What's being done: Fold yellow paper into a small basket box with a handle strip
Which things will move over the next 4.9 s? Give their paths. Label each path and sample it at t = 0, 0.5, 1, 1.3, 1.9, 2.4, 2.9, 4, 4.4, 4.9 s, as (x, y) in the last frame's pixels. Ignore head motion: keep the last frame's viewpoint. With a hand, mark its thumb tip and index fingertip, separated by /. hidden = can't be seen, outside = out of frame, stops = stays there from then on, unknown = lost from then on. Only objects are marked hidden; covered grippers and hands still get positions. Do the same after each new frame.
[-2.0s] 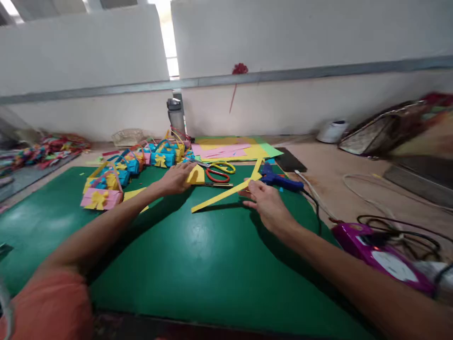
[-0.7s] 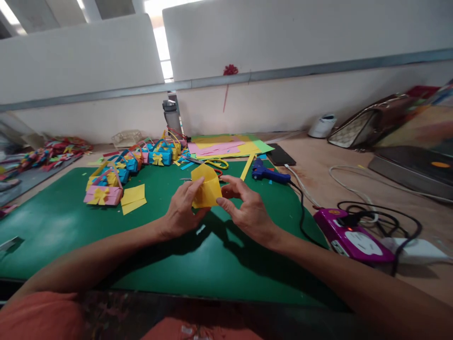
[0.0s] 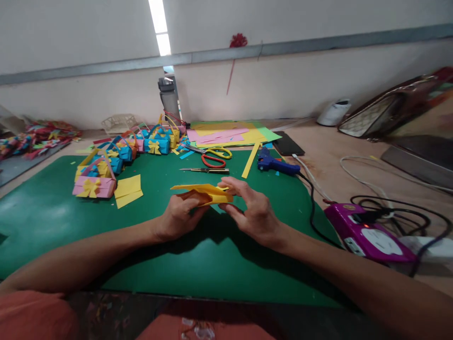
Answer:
folded yellow paper box: (207, 194) (203, 196) (203, 197) (206, 199) (217, 192) (214, 191) (214, 196) (214, 199) (209, 197) (208, 197)
left hand: (208, 205)/(212, 203) (209, 199)/(213, 216) (215, 207)/(217, 218) (221, 214)/(222, 230) (221, 207)/(217, 215) (222, 206)/(212, 223) (224, 207)/(221, 218) (225, 209)/(218, 223) (219, 206)/(211, 221) (220, 206)/(218, 217)
right hand: (223, 203)/(218, 179) (221, 209)/(212, 187) (220, 199)/(223, 191) (218, 208)/(226, 209) (229, 197)/(248, 212) (227, 193)/(242, 212) (226, 192)/(239, 216) (228, 190)/(236, 211) (221, 198)/(225, 206) (222, 197)/(220, 207)

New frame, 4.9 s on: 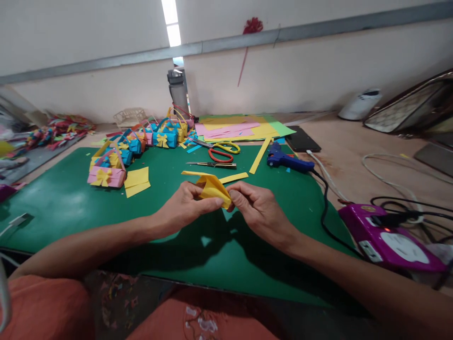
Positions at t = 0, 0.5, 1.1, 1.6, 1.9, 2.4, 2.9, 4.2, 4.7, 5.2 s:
folded yellow paper box: (213, 190) (216, 193) (217, 197) (217, 200) (217, 197) (216, 194) (213, 193) (210, 183) (214, 182) (215, 181)
left hand: (224, 200)/(222, 211) (225, 212)/(223, 209) (222, 223)/(224, 211) (222, 221)/(223, 214) (222, 221)/(222, 217) (227, 217)/(222, 213) (226, 210)/(224, 208) (222, 198)/(222, 210) (222, 200)/(223, 204) (225, 200)/(229, 201)
right hand: (227, 190)/(224, 201) (228, 191)/(229, 203) (229, 192)/(234, 208) (231, 192)/(233, 206) (230, 196)/(233, 206) (229, 194)/(231, 205) (228, 195)/(229, 206) (234, 205)/(221, 200) (229, 202)/(225, 202) (229, 199)/(231, 206)

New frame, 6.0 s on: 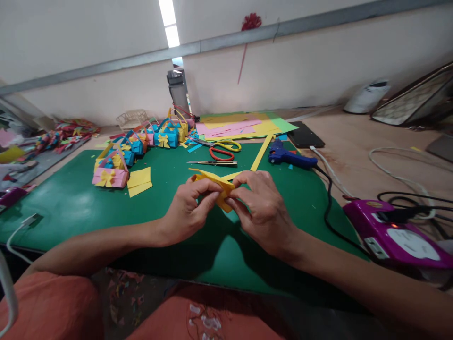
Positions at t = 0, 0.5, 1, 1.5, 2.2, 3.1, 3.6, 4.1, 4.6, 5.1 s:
left hand: (220, 192)/(223, 198) (221, 191)/(224, 186) (219, 191)/(224, 189) (220, 196)/(225, 193) (218, 191)/(222, 195) (217, 191)/(214, 197) (219, 192)/(216, 197) (212, 192)/(212, 196) (222, 195)/(218, 197) (214, 194)/(215, 198)
right hand: (229, 194)/(231, 202) (230, 193)/(228, 201) (225, 198)/(228, 199) (225, 197)/(224, 202) (220, 196)/(216, 197) (227, 193)/(223, 197) (226, 192)/(226, 196) (229, 193)/(225, 198) (227, 195)/(221, 196) (231, 195)/(224, 199)

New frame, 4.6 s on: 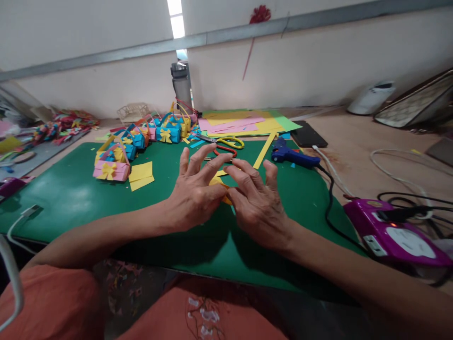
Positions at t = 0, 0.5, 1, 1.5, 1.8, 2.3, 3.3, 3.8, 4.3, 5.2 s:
folded yellow paper box: (221, 189) (222, 190) (222, 190) (224, 192) (224, 192) (223, 191) (224, 188) (228, 183) (224, 183) (222, 181)
left hand: (227, 190)/(223, 192) (218, 189)/(219, 193) (225, 192)/(224, 193) (221, 188)/(218, 195) (221, 189)/(218, 196) (220, 188)/(216, 195) (218, 176)/(220, 165) (218, 196)/(211, 190) (214, 194)/(213, 182) (219, 189)/(217, 184)
right hand: (232, 190)/(225, 192) (236, 191)/(228, 195) (233, 191)/(227, 192) (238, 190)/(231, 194) (239, 190)/(230, 194) (237, 192)/(231, 194) (240, 182)/(238, 187) (244, 178)/(243, 181) (240, 178)/(240, 181) (225, 196)/(225, 189)

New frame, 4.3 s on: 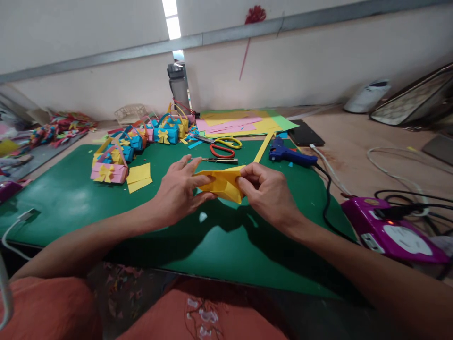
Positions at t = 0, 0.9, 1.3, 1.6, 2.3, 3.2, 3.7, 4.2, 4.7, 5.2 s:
folded yellow paper box: (222, 183) (220, 181) (216, 179) (217, 171) (219, 179) (227, 172) (223, 174) (222, 172) (219, 165) (218, 167)
left hand: (212, 195)/(211, 182) (216, 189)/(215, 184) (213, 182)/(212, 166) (207, 174)/(185, 133) (216, 187)/(216, 175) (205, 172)/(215, 165) (209, 176)/(212, 178) (209, 175)/(212, 177) (209, 173)/(210, 168) (210, 177)/(210, 169)
right hand: (237, 178)/(238, 182) (223, 197)/(223, 190) (228, 190)/(226, 189) (231, 184)/(231, 180) (232, 180)/(231, 171) (242, 168)/(240, 164) (237, 177)/(237, 167) (242, 167)/(237, 161) (241, 174)/(243, 152) (243, 179)/(230, 167)

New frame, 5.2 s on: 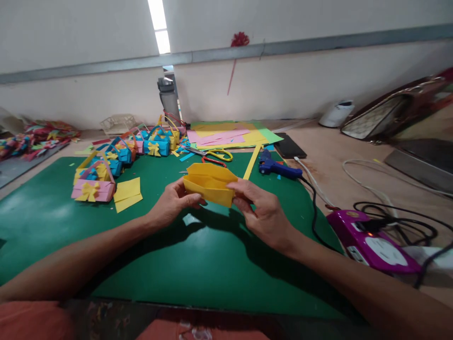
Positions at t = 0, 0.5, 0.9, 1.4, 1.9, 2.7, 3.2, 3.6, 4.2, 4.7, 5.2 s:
folded yellow paper box: (210, 184) (209, 192) (217, 184) (216, 182) (225, 175) (229, 174) (233, 172) (227, 173) (225, 175) (225, 179) (225, 180)
left hand: (202, 195)/(202, 186) (198, 190)/(201, 176) (191, 175)/(197, 171) (195, 184)/(193, 166) (192, 177)/(193, 176) (204, 171)/(200, 169) (209, 169)/(206, 168) (206, 170)/(202, 172) (205, 174)/(201, 175) stops
right hand: (235, 196)/(222, 185) (232, 202)/(217, 195) (227, 190)/(228, 194) (236, 182)/(237, 188) (240, 177)/(240, 182) (237, 185)/(236, 181) (239, 186)/(241, 184) (248, 171)/(245, 177) (246, 175)/(251, 179) (246, 178)/(249, 182) (248, 179)/(251, 185)

